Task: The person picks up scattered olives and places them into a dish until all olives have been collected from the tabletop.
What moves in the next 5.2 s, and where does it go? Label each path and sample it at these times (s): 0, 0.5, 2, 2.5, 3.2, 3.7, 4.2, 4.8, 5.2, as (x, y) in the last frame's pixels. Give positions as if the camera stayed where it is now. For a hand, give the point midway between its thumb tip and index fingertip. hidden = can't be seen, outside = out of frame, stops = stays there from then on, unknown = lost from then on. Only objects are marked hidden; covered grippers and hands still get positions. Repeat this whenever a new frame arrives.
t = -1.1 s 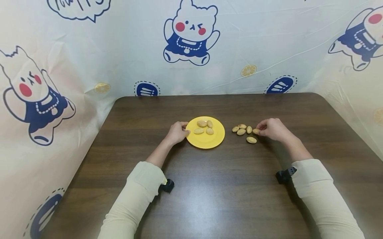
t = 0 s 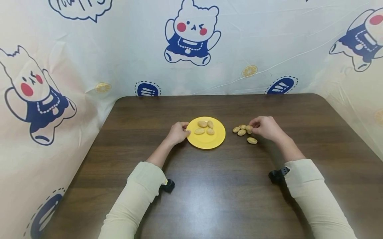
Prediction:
tan olive: (249, 127) (241, 127) (220, 127) (216, 128) stops
right hand: (245, 128) (237, 127) (214, 127) (210, 127) (210, 128) (217, 126) (226, 126) (239, 127) (246, 128)

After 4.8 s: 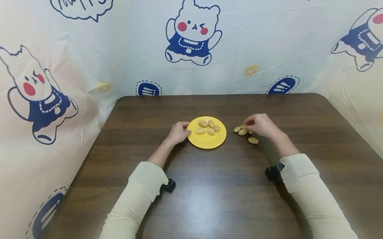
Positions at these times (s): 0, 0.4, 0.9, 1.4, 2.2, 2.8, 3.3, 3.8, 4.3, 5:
tan olive: (250, 131) (250, 131) (250, 131) (251, 130) (250, 130) (250, 128) (246, 127) (237, 125) (228, 126) (212, 125)
right hand: (240, 127) (247, 128) (248, 129) (246, 129) (247, 131) (246, 129) (242, 128) (233, 128) (223, 128) (207, 127)

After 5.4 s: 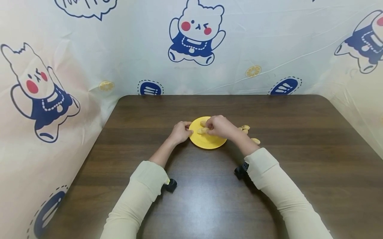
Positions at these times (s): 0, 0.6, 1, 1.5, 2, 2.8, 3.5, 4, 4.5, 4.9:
tan olive: (205, 130) (202, 137) stops
right hand: (201, 131) (197, 137) (197, 137) (196, 137) (202, 132) (229, 125) (241, 124) stops

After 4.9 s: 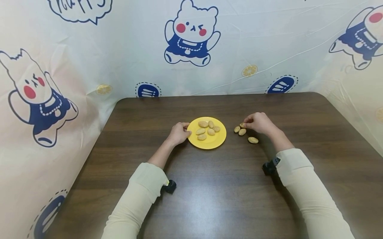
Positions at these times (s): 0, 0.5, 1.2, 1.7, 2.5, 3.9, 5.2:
tan olive: (243, 125) (241, 123) (234, 124) (227, 127) (214, 135) stops
right hand: (238, 125) (236, 123) (228, 124) (221, 127) (209, 134) (212, 133) (244, 135)

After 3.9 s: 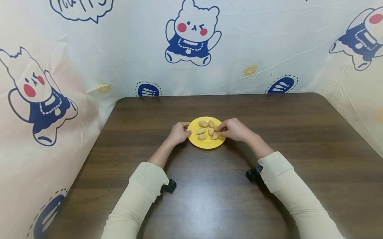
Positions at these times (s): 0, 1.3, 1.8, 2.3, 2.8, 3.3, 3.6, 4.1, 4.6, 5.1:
tan olive: (253, 140) (253, 140) (253, 140) (253, 140) (252, 139) (246, 137) (242, 137) (237, 137) (230, 138) (222, 138)
right hand: (212, 133) (244, 135) (249, 139) (249, 140) (247, 139) (242, 138) (238, 137) (232, 138) (225, 138) (217, 136)

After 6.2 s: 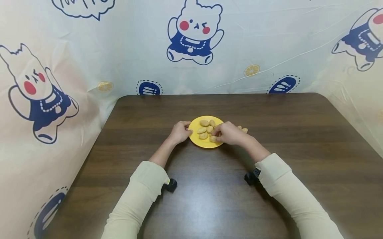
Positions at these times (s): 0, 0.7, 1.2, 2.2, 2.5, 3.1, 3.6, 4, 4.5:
right hand: (208, 139) (208, 137) (208, 138) (221, 130) (230, 126) (242, 124) (241, 129) (240, 130) (239, 132)

